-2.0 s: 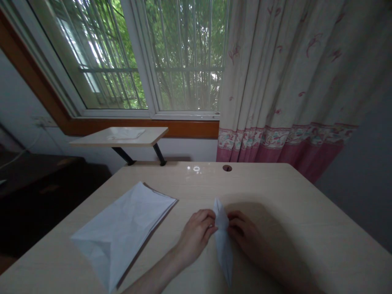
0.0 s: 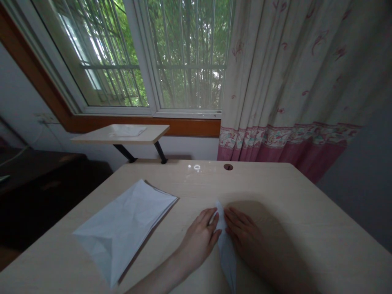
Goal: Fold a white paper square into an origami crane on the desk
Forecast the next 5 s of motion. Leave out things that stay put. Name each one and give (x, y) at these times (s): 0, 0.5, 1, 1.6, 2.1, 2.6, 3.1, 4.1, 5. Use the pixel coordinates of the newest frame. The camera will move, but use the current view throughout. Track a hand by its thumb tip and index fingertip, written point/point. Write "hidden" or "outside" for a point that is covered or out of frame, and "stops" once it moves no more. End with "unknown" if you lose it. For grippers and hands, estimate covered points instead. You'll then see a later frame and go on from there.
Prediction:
left hand: (219, 231)/(223, 217) (221, 230)/(222, 218) (223, 232)/(222, 220) (217, 229)/(221, 218) (219, 229)/(220, 212) (217, 227)/(215, 202) (218, 227)/(214, 206) (221, 231)/(222, 218) (218, 226)/(224, 226)
right hand: (237, 231)/(222, 219) (233, 230)/(222, 219) (235, 230)/(222, 218) (234, 228)/(225, 213) (232, 230)/(223, 218) (229, 231)/(220, 216) (230, 231)/(222, 213) (229, 229)/(230, 223) (235, 220)/(232, 222)

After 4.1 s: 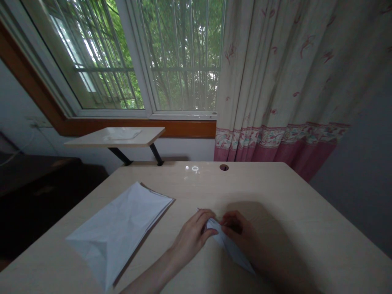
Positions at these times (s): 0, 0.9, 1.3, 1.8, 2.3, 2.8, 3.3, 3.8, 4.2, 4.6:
white folded origami paper crane: (222, 235) (222, 232) (220, 230) (217, 234) (218, 234) (217, 221) stops
left hand: (216, 231)/(217, 218) (213, 226)/(219, 225) (212, 225)/(212, 218) (207, 233)/(215, 223) (207, 245)/(219, 232) (213, 236)/(214, 236) (217, 232)/(217, 236) (216, 234)/(214, 235) (216, 230)/(214, 234) (213, 230)/(213, 221)
right hand: (224, 229)/(225, 223) (229, 219)/(227, 222) (231, 227)/(223, 221) (226, 233)/(214, 225) (231, 240)/(222, 236) (231, 231)/(221, 229) (227, 229)/(221, 231) (228, 226)/(223, 229) (227, 226)/(222, 227) (230, 226)/(223, 215)

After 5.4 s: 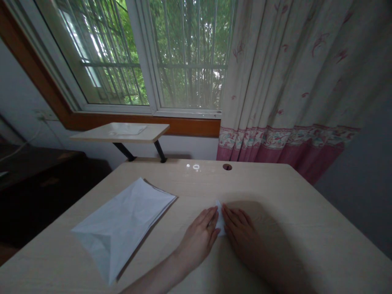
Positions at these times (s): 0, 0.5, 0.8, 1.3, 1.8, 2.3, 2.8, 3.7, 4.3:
white folded origami paper crane: (220, 220) (219, 221) (220, 221) (221, 220) (221, 218) (224, 211) (222, 214) (221, 219) (220, 218)
left hand: (217, 229)/(222, 215) (218, 229)/(222, 218) (219, 231)/(222, 218) (221, 235)/(221, 222) (220, 232)/(221, 220) (219, 228)/(219, 208) (221, 228)/(217, 231) (219, 233)/(213, 242) (220, 226)/(220, 239)
right hand: (234, 228)/(221, 214) (235, 230)/(222, 215) (235, 231)/(221, 214) (231, 227)/(222, 212) (230, 223)/(229, 228) (233, 218)/(231, 223) (231, 223)/(229, 228) (232, 225)/(227, 230) (227, 228)/(227, 232)

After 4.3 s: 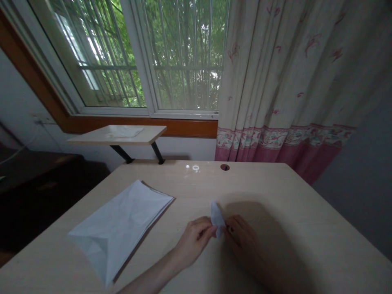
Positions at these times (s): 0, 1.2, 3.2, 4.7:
white folded origami paper crane: (217, 219) (218, 217) (224, 227) (219, 226)
left hand: (217, 227)/(217, 240) (217, 226)/(215, 231) (221, 238)/(224, 237) (215, 223)/(218, 226)
right hand: (224, 229)/(224, 233) (226, 231)/(221, 228) (225, 226)/(228, 228) (233, 218)/(232, 224)

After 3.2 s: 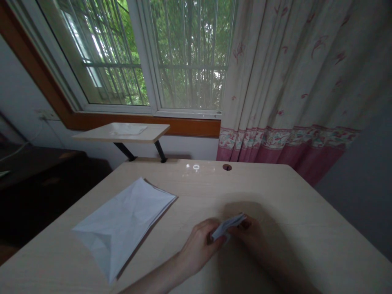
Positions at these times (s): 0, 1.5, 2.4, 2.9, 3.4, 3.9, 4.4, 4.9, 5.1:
white folded origami paper crane: (226, 227) (221, 225) (224, 232) (223, 231) (222, 223) (221, 213) (220, 207) (218, 209) (217, 211)
left hand: (223, 238)/(226, 236) (218, 222)/(220, 225) (221, 230)/(224, 234) (216, 226)/(219, 232) (213, 218)/(212, 224) (206, 213)/(203, 215) (201, 204)/(202, 208) (199, 204)/(199, 208) (200, 205)/(195, 211)
right hand: (228, 226)/(230, 228) (236, 218)/(234, 224) (233, 229)/(232, 233) (233, 225)/(234, 232) (239, 212)/(240, 221) (246, 208)/(245, 217) (249, 203)/(247, 215) (248, 205)/(247, 214) (246, 206)/(245, 211)

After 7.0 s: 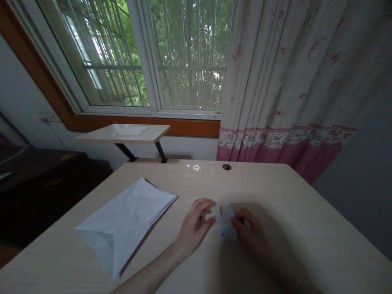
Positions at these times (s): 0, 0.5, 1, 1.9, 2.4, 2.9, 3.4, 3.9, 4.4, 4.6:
left hand: (213, 218)/(214, 205) (213, 225)/(219, 211) (209, 225)/(215, 213) (206, 221)/(213, 219) (207, 220)/(211, 222) (214, 225)/(218, 219) (217, 223)/(218, 223) (215, 225)/(217, 231) (216, 222)/(219, 223) (215, 223)/(215, 231)

